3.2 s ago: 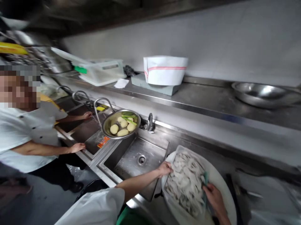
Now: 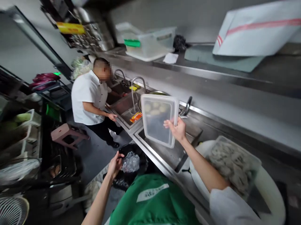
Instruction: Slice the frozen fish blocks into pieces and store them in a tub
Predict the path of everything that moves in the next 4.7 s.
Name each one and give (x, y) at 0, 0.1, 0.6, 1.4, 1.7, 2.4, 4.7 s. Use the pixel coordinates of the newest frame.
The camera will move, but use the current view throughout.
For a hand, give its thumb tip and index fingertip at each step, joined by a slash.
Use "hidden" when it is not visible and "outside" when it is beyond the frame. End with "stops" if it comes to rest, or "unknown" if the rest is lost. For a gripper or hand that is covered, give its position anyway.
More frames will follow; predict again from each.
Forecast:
translucent plastic tub lid: (159, 119) (167, 128) (201, 146) outside outside (266, 191) (229, 165)
left hand: (120, 152)/(124, 158) (124, 149)/(128, 155) (169, 143)/(166, 150) (225, 148)/(221, 158) (223, 162)/(223, 167) (226, 159)/(223, 157) (223, 157)/(212, 153)
right hand: (167, 122)/(170, 124) (173, 124)/(177, 127) (224, 145)/(225, 149) outside outside unknown

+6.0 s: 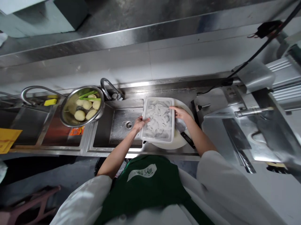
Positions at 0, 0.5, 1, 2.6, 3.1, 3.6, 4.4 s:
clear plastic tub of fish slices: (159, 121) (157, 123) (157, 123) (157, 123) (156, 124) (158, 124) (155, 136)
translucent plastic tub lid: (159, 119) (156, 121) (157, 120) (157, 120) (156, 121) (157, 122) (153, 135)
left hand: (151, 118)/(146, 119) (149, 124)/(145, 125) (157, 126)/(160, 118) (165, 129)/(167, 119) (148, 121)/(146, 116) unknown
right hand: (168, 108)/(169, 109) (163, 115)/(164, 117) (164, 114)/(164, 116) (167, 116)/(168, 117) (169, 128)/(173, 126) (168, 121)/(170, 116) (162, 128)/(163, 123)

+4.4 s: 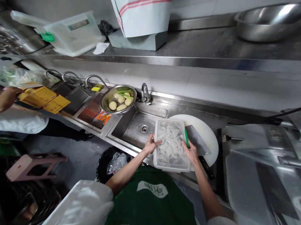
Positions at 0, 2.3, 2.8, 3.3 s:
clear plastic tub of fish slices: (171, 146) (198, 33) (199, 38) (199, 38)
translucent plastic tub lid: (171, 144) outside (205, 9) hidden
left hand: (164, 141)/(155, 139) (198, 36)/outside (154, 72)/(151, 47) (128, 164)/(130, 159)
right hand: (183, 142)/(183, 138) outside unknown

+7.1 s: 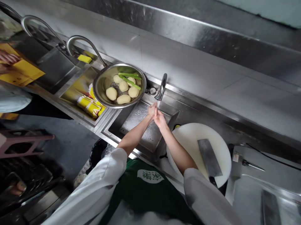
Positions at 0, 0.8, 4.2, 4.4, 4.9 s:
left hand: (154, 101)/(155, 107) (136, 137)/(136, 138) (131, 126)/(131, 124) unknown
right hand: (156, 109)/(154, 107) (152, 90)/(152, 93) (176, 131)/(174, 130) stops

